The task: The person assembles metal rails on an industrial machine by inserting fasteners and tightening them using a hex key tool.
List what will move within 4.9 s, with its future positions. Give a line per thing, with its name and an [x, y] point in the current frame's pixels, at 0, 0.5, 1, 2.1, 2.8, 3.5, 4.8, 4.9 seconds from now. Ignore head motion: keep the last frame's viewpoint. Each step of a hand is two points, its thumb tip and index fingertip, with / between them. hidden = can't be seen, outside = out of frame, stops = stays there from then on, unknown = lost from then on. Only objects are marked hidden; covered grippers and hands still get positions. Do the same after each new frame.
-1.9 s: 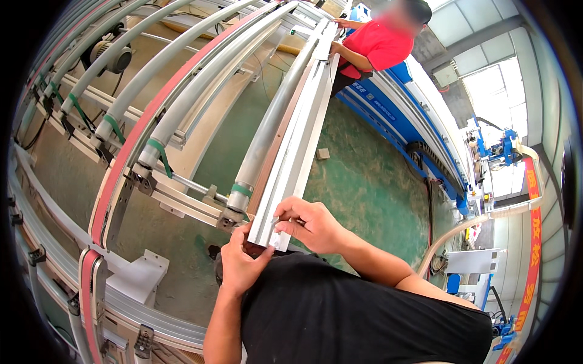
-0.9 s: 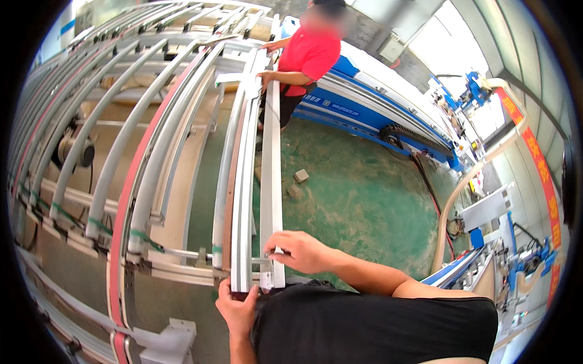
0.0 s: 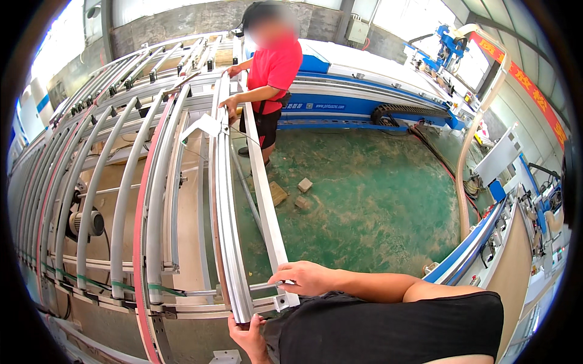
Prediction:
long aluminum rail with brown strip: [224, 196] [226, 208] [228, 215] [230, 215] [230, 216] [232, 215] [239, 213] [239, 212]
small square metal nut: hidden hidden [255, 321] [258, 323] [258, 323] hidden [269, 318] [270, 318]
left hand: [254, 316]/[240, 310] [260, 318]/[243, 310] [257, 325]/[245, 310] [261, 326]/[248, 310] [257, 325]/[248, 311] [262, 322]/[250, 310] [245, 315]/[256, 301] [246, 315]/[257, 298]
right hand: [284, 288]/[276, 284] [279, 295]/[273, 290] [262, 318]/[257, 314] [267, 323]/[263, 316] [268, 323]/[266, 319] [271, 328]/[264, 319] [275, 322]/[276, 318] [276, 323]/[277, 318]

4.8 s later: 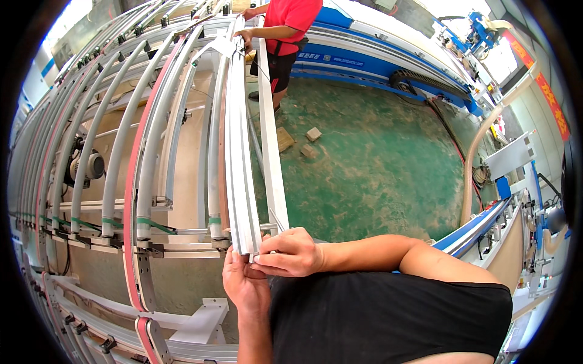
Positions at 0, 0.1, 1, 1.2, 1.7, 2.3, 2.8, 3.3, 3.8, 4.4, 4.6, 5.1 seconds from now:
long aluminum rail with brown strip: [237, 136] [237, 136] [237, 134] [238, 134] [238, 134] [237, 135] [237, 134] [239, 132] [238, 130] [235, 131] [236, 131] [223, 107]
small square metal nut: [255, 258] [256, 258] [255, 258] [257, 259] [253, 255] [253, 257] [258, 255] [261, 244] hidden hidden hidden hidden
long metal hex key: [277, 221] [277, 221] [286, 217] [284, 220] [283, 233] [281, 248] hidden hidden hidden hidden [286, 232] [342, 192]
left hand: [229, 253]/[244, 237] [230, 252]/[246, 235] [233, 251]/[245, 237] [234, 250]/[246, 236] [233, 251]/[245, 240] [241, 261]/[245, 242] [250, 258]/[249, 241] [242, 258]/[250, 239] [245, 257]/[249, 239] [250, 258]/[246, 243] [264, 259]/[248, 242] [239, 267]/[231, 269]
right hand: [261, 265]/[262, 258] [262, 265]/[263, 259] [261, 258]/[267, 256] [264, 256]/[269, 255] [264, 257]/[264, 250] [266, 255]/[264, 250] [269, 261]/[268, 248] [268, 254]/[265, 234] [264, 254]/[260, 223] [260, 256]/[254, 227] [276, 251]/[262, 227] [330, 166]/[328, 165]

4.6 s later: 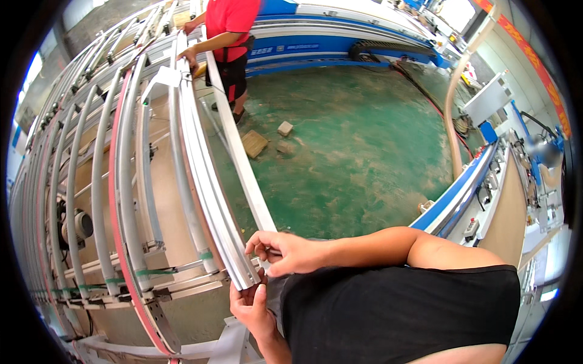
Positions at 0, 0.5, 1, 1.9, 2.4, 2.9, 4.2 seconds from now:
long aluminum rail with brown strip: [195, 164] [181, 137] [163, 154] [174, 135] [173, 133] [172, 137] [207, 141]
long metal hex key: [274, 252] [324, 187] hidden hidden hidden hidden hidden
left hand: [261, 284]/[241, 270] [242, 294]/[236, 296] [275, 334]/[265, 338] [246, 277]/[246, 278] [239, 273]/[240, 272] [240, 277]/[242, 274] [276, 255]/[273, 262]
right hand: [270, 274]/[250, 254] [304, 164]/[302, 163] [300, 168]/[299, 167] [298, 188]/[297, 189] [306, 174]/[305, 175] [309, 176]/[308, 176] [322, 160]/[322, 160]

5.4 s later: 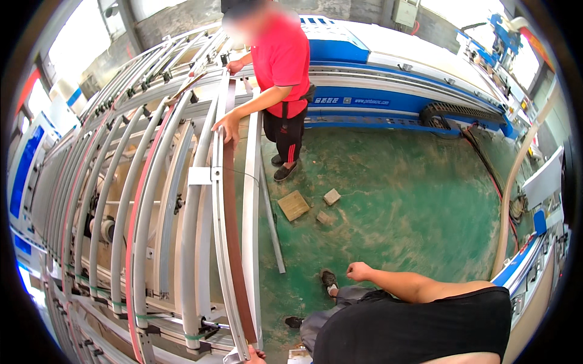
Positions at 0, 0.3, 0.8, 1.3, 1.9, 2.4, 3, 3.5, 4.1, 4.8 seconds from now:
long aluminum rail with brown strip: [224, 209] [220, 203] [217, 205] [218, 195] [224, 187] [225, 194] [222, 186] [217, 184] stops
left hand: [251, 349]/[257, 352] [246, 348]/[254, 351] [245, 346]/[248, 349] [249, 346]/[255, 350] [272, 347]/[279, 349] [255, 349]/[256, 340] [244, 343]/[251, 342] [247, 343]/[251, 340] [243, 337]/[248, 334] [244, 337]/[250, 333]

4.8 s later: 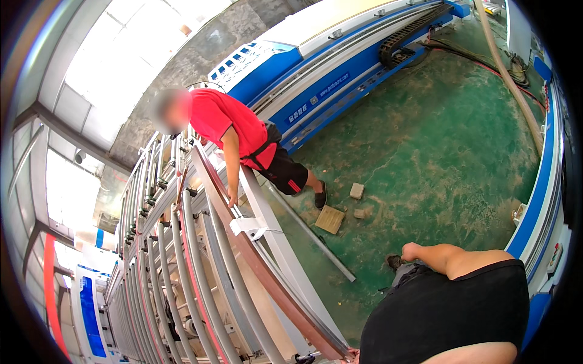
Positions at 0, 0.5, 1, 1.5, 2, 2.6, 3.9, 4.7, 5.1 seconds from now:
long aluminum rail with brown strip: [251, 246] [252, 246] [250, 245] [250, 244] [248, 242] [251, 251] hidden hidden [202, 266]
small square metal nut: hidden hidden hidden hidden hidden hidden hidden [376, 296] [344, 249]
left hand: [337, 354]/[342, 348] [336, 355]/[341, 349] [335, 356]/[340, 349] [334, 357]/[340, 349] [330, 356]/[336, 347] [334, 362]/[342, 353] [346, 363]/[354, 359] [353, 363]/[360, 359] [347, 363]/[354, 358]
right hand: [402, 259]/[408, 258] [403, 261]/[407, 260] [401, 262]/[406, 262] [398, 261]/[402, 260] [402, 266]/[405, 264] [407, 266]/[411, 262] [383, 297]/[383, 296] [377, 295]/[377, 295] [345, 250]/[341, 251]

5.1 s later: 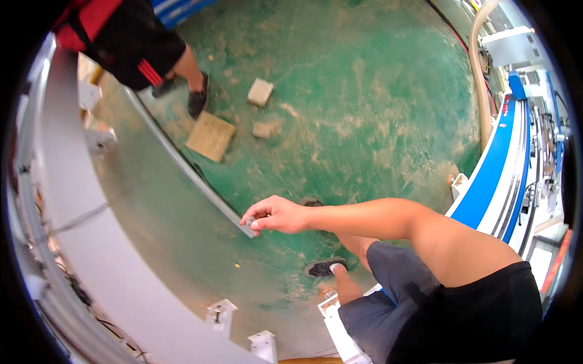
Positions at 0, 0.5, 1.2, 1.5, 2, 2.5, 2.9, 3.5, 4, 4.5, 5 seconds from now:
long aluminum rail with brown strip: [46, 282] [82, 276] [89, 236] [87, 235] [61, 232] [42, 266] hidden hidden hidden hidden hidden
small square metal nut: [250, 222] [289, 270] hidden hidden hidden outside outside hidden hidden hidden hidden
right hand: [254, 226]/[245, 225] [322, 359]/[219, 247] unknown

